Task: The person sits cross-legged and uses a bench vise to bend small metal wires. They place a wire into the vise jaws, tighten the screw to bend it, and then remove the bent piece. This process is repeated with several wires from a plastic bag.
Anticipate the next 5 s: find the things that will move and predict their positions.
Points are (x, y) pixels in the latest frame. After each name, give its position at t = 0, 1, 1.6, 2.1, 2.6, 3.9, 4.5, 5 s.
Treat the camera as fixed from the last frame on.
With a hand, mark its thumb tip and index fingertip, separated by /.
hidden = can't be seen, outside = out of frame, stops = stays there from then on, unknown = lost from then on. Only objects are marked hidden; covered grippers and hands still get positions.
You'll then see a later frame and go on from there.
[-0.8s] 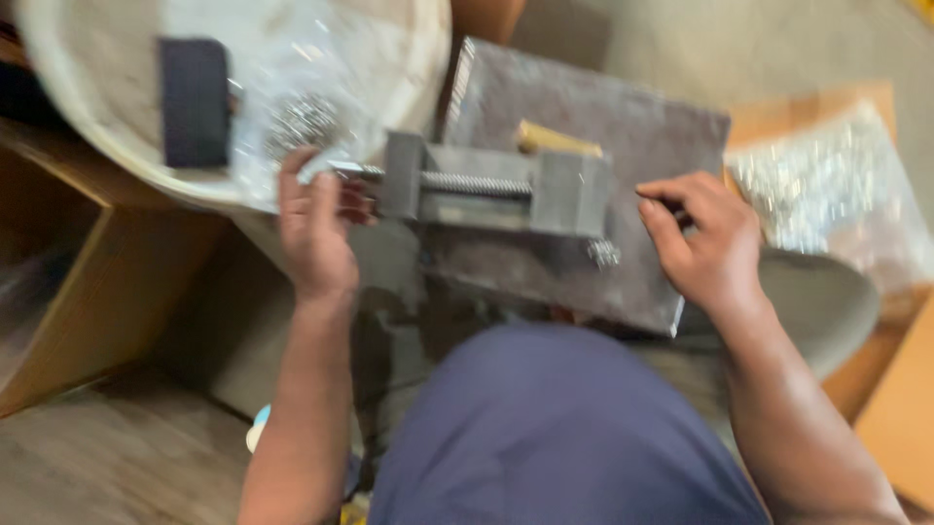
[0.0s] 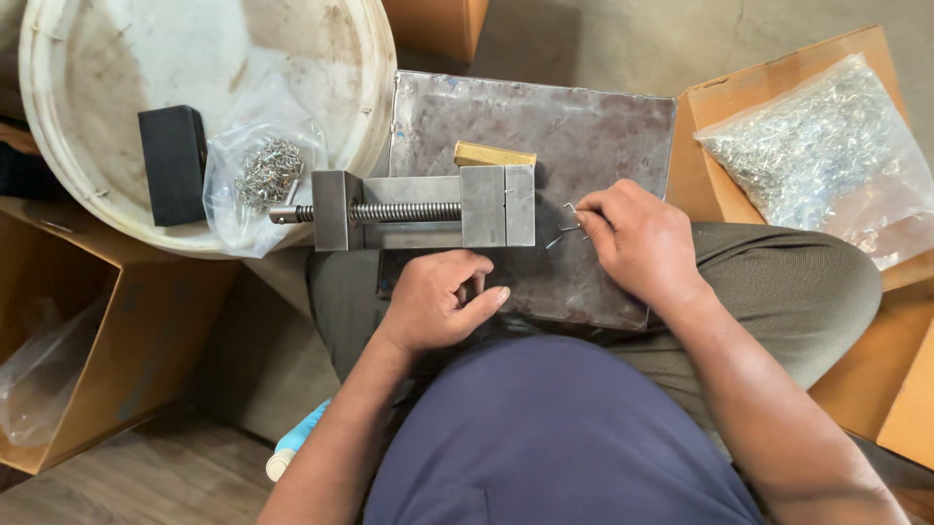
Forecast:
small metal wire: (571, 209) (517, 281) (515, 275) (514, 185) (501, 183) stops
small metal wire: hidden hidden hidden hidden hidden (518, 284) (516, 283) (509, 190)
left hand: (502, 294)/(488, 276) (511, 286)/(510, 284) (501, 278)/(506, 284) (498, 281)/(501, 270) (495, 279)/(501, 267) (511, 297)/(504, 298) (509, 307)/(508, 289) (507, 299)/(505, 276)
right hand: (580, 217)/(584, 211) (529, 296)/(528, 290) (522, 284)/(518, 268) (531, 186)/(532, 173) (514, 186)/(507, 170) (528, 288)/(530, 285) (527, 283)/(528, 275) (518, 193)/(517, 182)

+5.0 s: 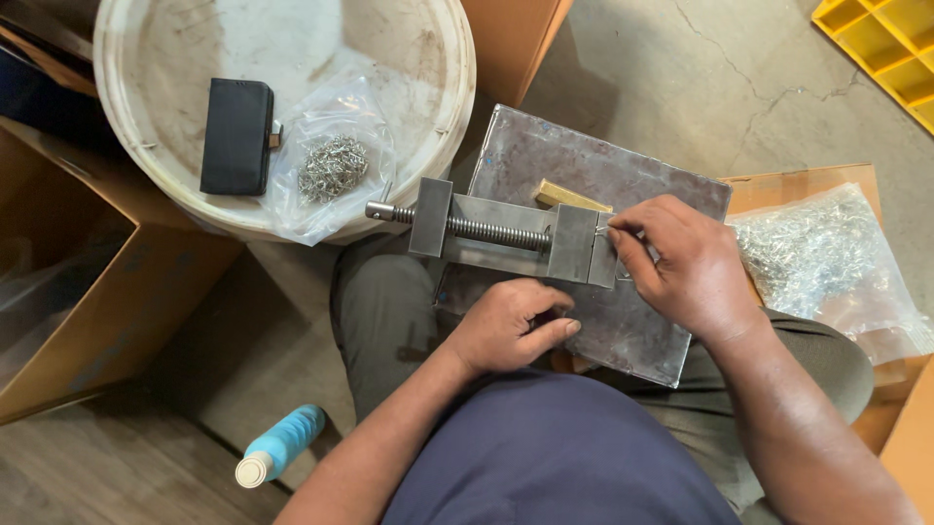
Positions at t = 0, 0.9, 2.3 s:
right hand: (615, 235)/(617, 224) (631, 291)/(633, 276) (634, 283)/(639, 276)

